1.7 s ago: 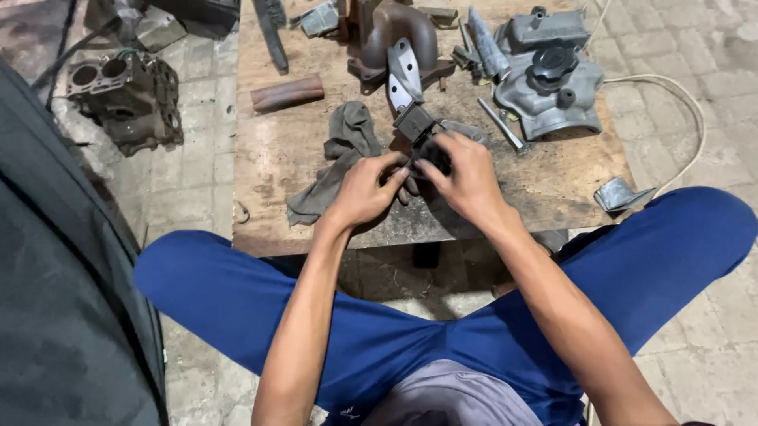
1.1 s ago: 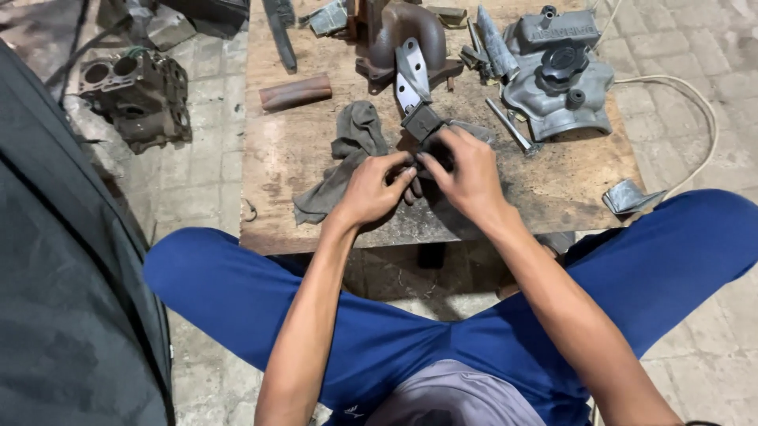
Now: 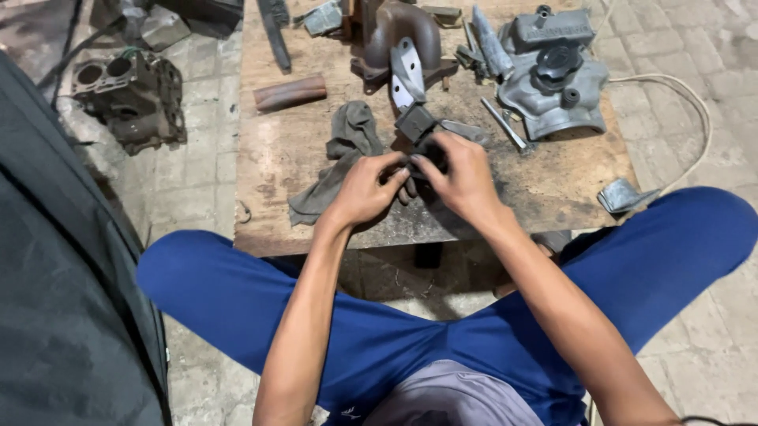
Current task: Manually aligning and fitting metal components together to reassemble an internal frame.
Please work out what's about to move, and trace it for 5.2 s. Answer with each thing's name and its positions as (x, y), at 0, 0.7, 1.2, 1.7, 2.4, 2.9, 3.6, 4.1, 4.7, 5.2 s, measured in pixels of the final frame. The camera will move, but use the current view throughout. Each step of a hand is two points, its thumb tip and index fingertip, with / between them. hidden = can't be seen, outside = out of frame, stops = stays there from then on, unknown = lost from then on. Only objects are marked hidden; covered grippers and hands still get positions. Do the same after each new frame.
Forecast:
small dark piece of sandpaper: (431, 157) (428, 158) (424, 157) (423, 158) (445, 164) (427, 156) (439, 162) (423, 155) (430, 153) (438, 157)
right hand: (418, 160)/(424, 150) (420, 166)/(425, 154) (415, 164)/(420, 149) (414, 166)/(421, 152) (437, 164)/(436, 160) (417, 159)/(419, 149) (428, 168)/(430, 160) (414, 159)/(416, 154) (421, 162)/(425, 159) (430, 168)/(430, 164)

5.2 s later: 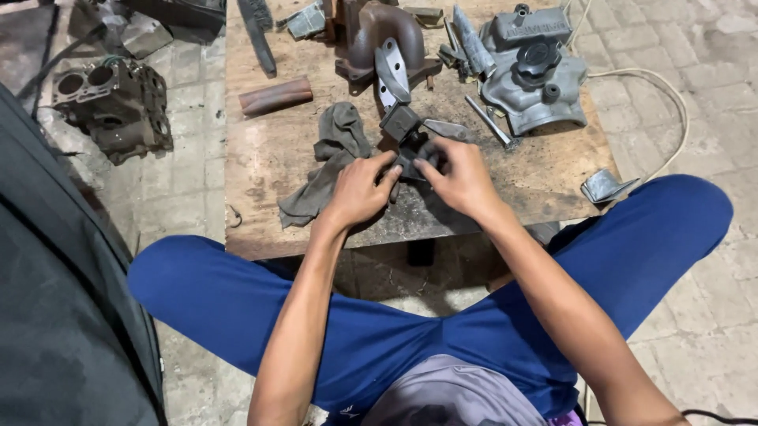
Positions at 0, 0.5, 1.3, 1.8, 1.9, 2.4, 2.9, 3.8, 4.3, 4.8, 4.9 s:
small dark piece of sandpaper: (429, 155) (437, 159) (442, 164) (435, 158) (447, 168) (442, 161) (417, 152) (427, 167) (445, 167) (446, 165) (438, 162)
right hand: (422, 166)/(421, 162) (426, 170)/(426, 165) (435, 173)/(436, 163) (427, 168)/(432, 162) (442, 177)/(445, 170) (438, 173)/(442, 164) (410, 160)/(413, 148) (417, 179)/(421, 163) (437, 173)/(438, 163) (441, 177)/(441, 165) (432, 171)/(437, 158)

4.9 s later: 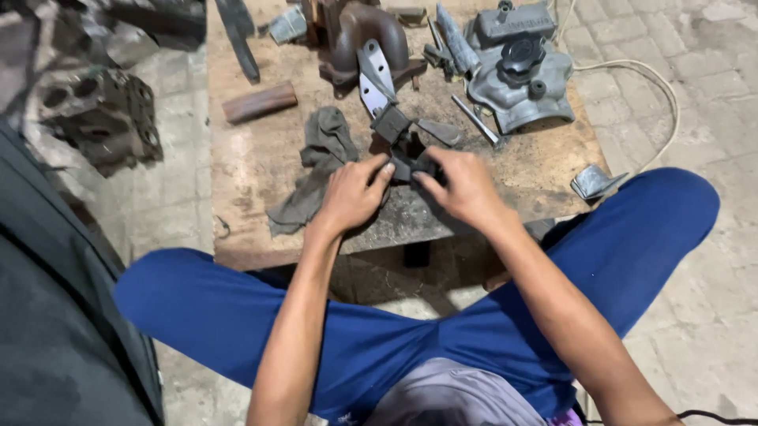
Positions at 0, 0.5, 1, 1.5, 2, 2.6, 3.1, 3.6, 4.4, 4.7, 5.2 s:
small dark piece of sandpaper: (426, 167) (437, 171) (433, 173) (432, 172) (416, 168) (426, 168) (415, 169) (408, 168) stops
left hand: (387, 172)/(390, 166) (386, 171)/(388, 165) (383, 173)/(385, 165) (381, 172)/(384, 166) (378, 171)/(382, 168) (379, 172)/(381, 181) (382, 175)/(380, 189) (378, 173)/(375, 187) (381, 174)/(379, 185) stops
right hand: (421, 177)/(425, 164) (433, 184)/(435, 167) (429, 187)/(431, 171) (428, 185)/(430, 170) (410, 179)/(411, 165) (420, 180)/(424, 169) (409, 180)/(412, 169) (402, 179)/(407, 162) (400, 177)/(411, 169) stops

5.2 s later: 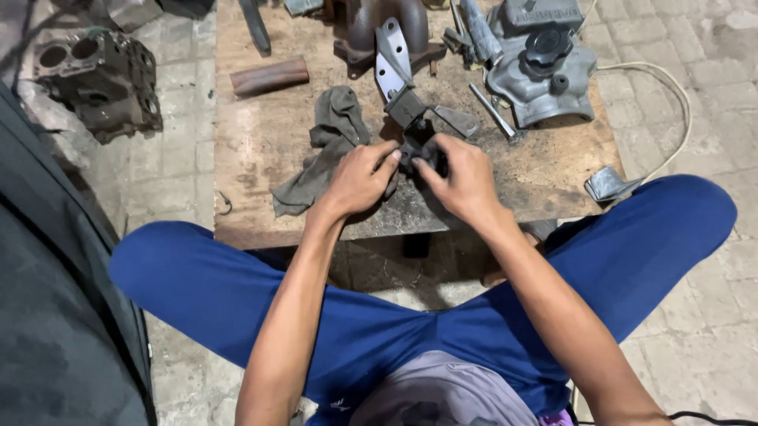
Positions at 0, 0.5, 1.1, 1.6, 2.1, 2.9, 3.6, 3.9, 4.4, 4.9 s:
small dark piece of sandpaper: (428, 154) (421, 155) (431, 156) (425, 156) (420, 155) (444, 162) (420, 157) (439, 164) stops
right hand: (420, 165)/(431, 158) (411, 167)/(424, 160) (417, 168)/(430, 165) (414, 166)/(423, 162) (413, 166)/(423, 153) (433, 174)/(443, 166) (410, 168)/(425, 161) (427, 174)/(440, 170) stops

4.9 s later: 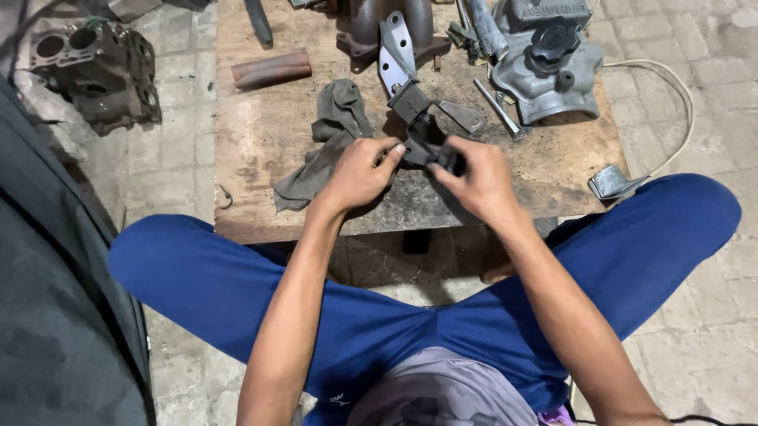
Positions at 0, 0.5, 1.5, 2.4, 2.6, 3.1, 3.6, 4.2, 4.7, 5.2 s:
small dark piece of sandpaper: (447, 157) (453, 157) (445, 153) (463, 148) (464, 147) (463, 149) (450, 162) (430, 163) (428, 160) (437, 162)
right hand: (434, 169)/(443, 162) (441, 170)/(450, 161) (425, 160)/(430, 152) (449, 154)/(456, 151) (448, 154)/(455, 151) (449, 156)/(453, 145) (436, 167)/(438, 157) (414, 172)/(425, 157) (415, 173)/(426, 156) (424, 174)/(431, 160)

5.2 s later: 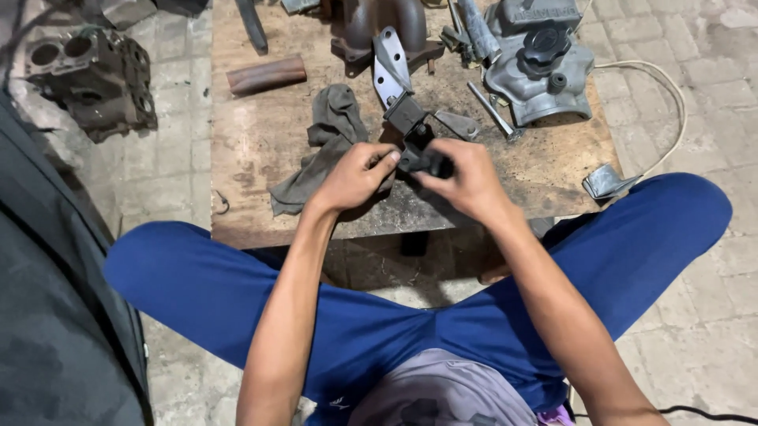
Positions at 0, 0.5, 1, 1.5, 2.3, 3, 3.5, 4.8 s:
metal engine mount bracket: (405, 114) (405, 114) (404, 114) (405, 112) (403, 116) (403, 115) (403, 117) (376, 112)
small dark piece of sandpaper: (431, 163) (430, 164) (430, 165) (446, 168) (456, 161) (437, 161) (445, 150) (433, 160)
left hand: (396, 160)/(389, 178) (392, 151)/(377, 191) (389, 147)/(373, 186) (400, 160)/(391, 179) (397, 162)/(401, 169) (395, 165)/(396, 174) (396, 167)/(398, 173) (356, 144)/(358, 154)
right hand: (418, 176)/(425, 161) (416, 175)/(427, 164) (417, 175)/(427, 166) (438, 177)/(446, 169) (447, 168)/(452, 162) (426, 176)/(431, 165) (428, 155)/(433, 145) (420, 170)/(420, 156)

